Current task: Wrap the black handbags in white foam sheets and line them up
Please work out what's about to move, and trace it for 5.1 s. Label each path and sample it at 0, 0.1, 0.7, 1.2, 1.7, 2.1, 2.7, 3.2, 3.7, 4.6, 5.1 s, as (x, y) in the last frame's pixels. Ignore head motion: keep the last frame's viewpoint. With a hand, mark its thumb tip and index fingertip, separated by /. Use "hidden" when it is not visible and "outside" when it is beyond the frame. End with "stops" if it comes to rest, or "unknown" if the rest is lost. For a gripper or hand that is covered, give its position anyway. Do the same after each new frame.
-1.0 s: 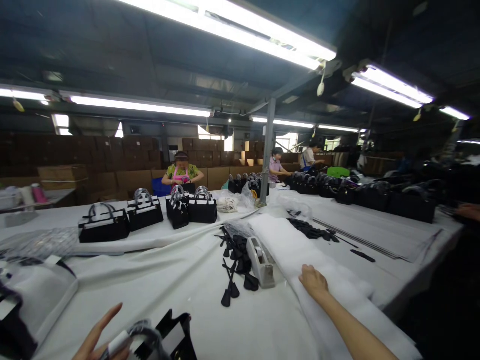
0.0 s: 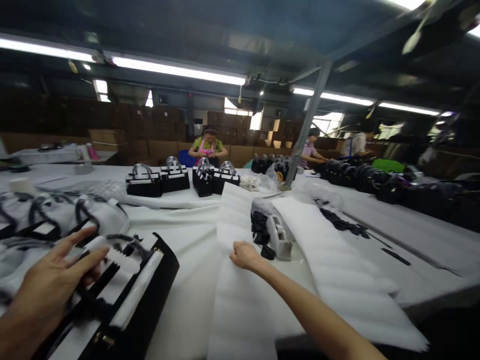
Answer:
black handbag: (120, 305) (93, 321) (173, 291) (175, 280) (200, 273) (203, 273) (203, 273) (208, 272) (204, 276) (207, 262) (212, 256)
white foam sheet: (239, 270) (222, 277) (195, 223) (195, 223) (195, 223) (195, 223) (195, 223) (201, 219) (195, 216) (206, 236) (210, 235)
left hand: (117, 246)/(99, 228) (113, 242)/(95, 226) (173, 216)/(164, 218) (129, 262)/(126, 255) (177, 267)/(162, 255) (185, 268)/(175, 256) (184, 269)/(170, 258) (205, 240)/(207, 245) (206, 240)/(201, 241) (205, 240)/(206, 240) (198, 245)/(200, 246)
right hand: (225, 252)/(225, 244) (205, 264)/(205, 254) (194, 317)/(217, 263) (201, 273)/(218, 250) (223, 250)/(223, 243) (221, 248)/(219, 250) (220, 248)/(218, 248) (215, 220)/(217, 225) (203, 212)/(202, 214) unknown

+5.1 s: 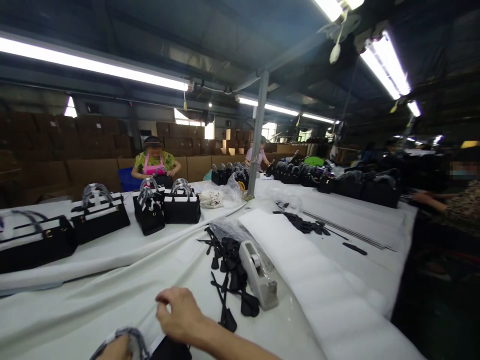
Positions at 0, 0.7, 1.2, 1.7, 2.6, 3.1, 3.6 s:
black handbag: (161, 350) outside outside outside outside stops
white foam sheet: (146, 328) outside outside outside outside outside outside
left hand: (128, 349)/(133, 348) (123, 341)/(129, 345) (113, 320)/(124, 318) outside outside outside outside
right hand: (154, 317)/(149, 313) outside outside outside outside outside outside

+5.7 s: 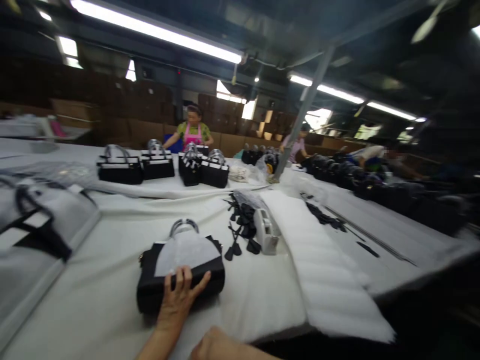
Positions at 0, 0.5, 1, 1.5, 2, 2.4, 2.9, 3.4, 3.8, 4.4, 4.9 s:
white foam sheet: (185, 255) (174, 254) (173, 253) (172, 256) (179, 348) (179, 349) outside (183, 348) (182, 359) (177, 275) (176, 269)
left hand: (188, 288)/(206, 273) (192, 279)/(205, 266) (187, 278)/(192, 258) (188, 295)/(192, 261) (185, 289)/(192, 264) (187, 284)/(202, 272) (185, 283)/(202, 272) (186, 280)/(202, 269) (182, 282)/(202, 270) (176, 274)/(178, 266) (159, 283)/(167, 279)

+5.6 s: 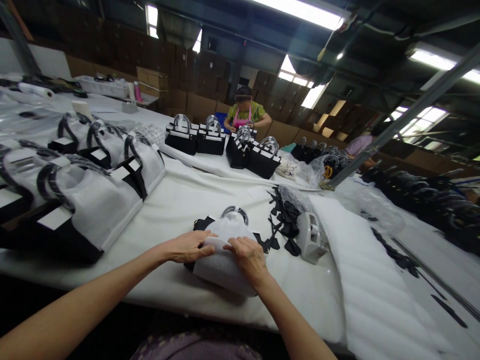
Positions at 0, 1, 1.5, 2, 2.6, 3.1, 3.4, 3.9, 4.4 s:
white foam sheet: (225, 260) (231, 254) (233, 256) (230, 257) (231, 253) stops
piece of clear tape: hidden hidden hidden hidden hidden hidden (331, 256) (325, 269) (312, 261)
left hand: (215, 249)/(222, 243) (212, 234)/(212, 236) (212, 234)/(211, 236) (235, 277)/(245, 254) (228, 275)/(240, 258) (229, 274)/(240, 258) (228, 274)/(240, 258) (230, 274)/(241, 257) (238, 285)/(244, 253)
right hand: (227, 244)/(232, 246) (238, 225)/(236, 239) (241, 247)/(246, 246) (243, 247)/(246, 246) (334, 242)/(330, 249) (329, 238)/(329, 244) (335, 257)/(333, 259) (325, 264)/(319, 269) (316, 259)/(314, 266)

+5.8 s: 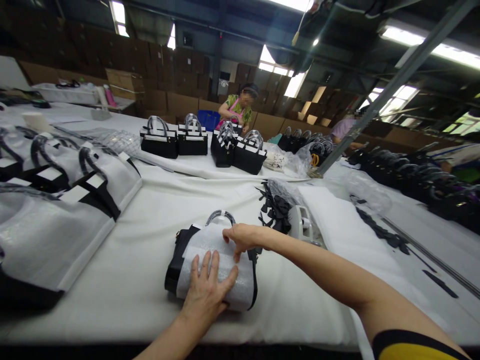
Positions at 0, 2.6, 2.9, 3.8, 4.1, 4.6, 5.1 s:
white foam sheet: (217, 263) (218, 270) (218, 268) (221, 269) (218, 272) (213, 273) (209, 271)
piece of clear tape: hidden hidden (319, 259) (280, 253) (259, 249) (196, 251) (191, 245)
left hand: (230, 303)/(236, 266) (203, 286)/(202, 258) (204, 288)/(202, 258) (205, 292)/(202, 254) (194, 265)/(201, 254) (183, 260)/(185, 237) (188, 266)/(195, 249)
right hand: (234, 259)/(227, 242) (321, 237)/(322, 245) (322, 257)/(320, 261) unknown

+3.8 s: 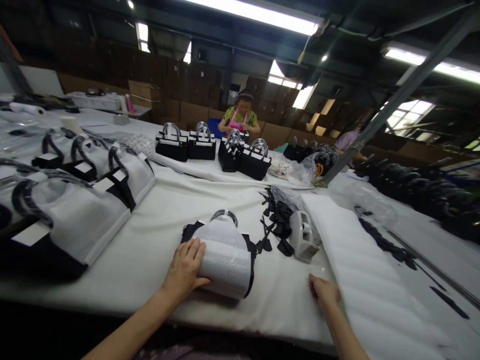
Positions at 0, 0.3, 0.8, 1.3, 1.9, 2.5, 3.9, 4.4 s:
black handbag: (217, 258) (217, 258) (217, 258) (217, 258) (217, 258) (217, 254) (218, 242) (189, 256)
white foam sheet: (223, 258) (220, 259) (216, 259) (212, 255) (214, 254) (217, 252) (220, 240) (198, 253)
piece of clear tape: (277, 247) (257, 241) (202, 237) (197, 235) (205, 228) hidden hidden hidden
left hand: (207, 277)/(206, 243) (200, 251)/(205, 242) (190, 246)/(192, 226) (194, 251)/(201, 237) (198, 254)/(202, 245) (211, 250)/(209, 240) (193, 234)/(191, 234) (143, 256)/(144, 245)

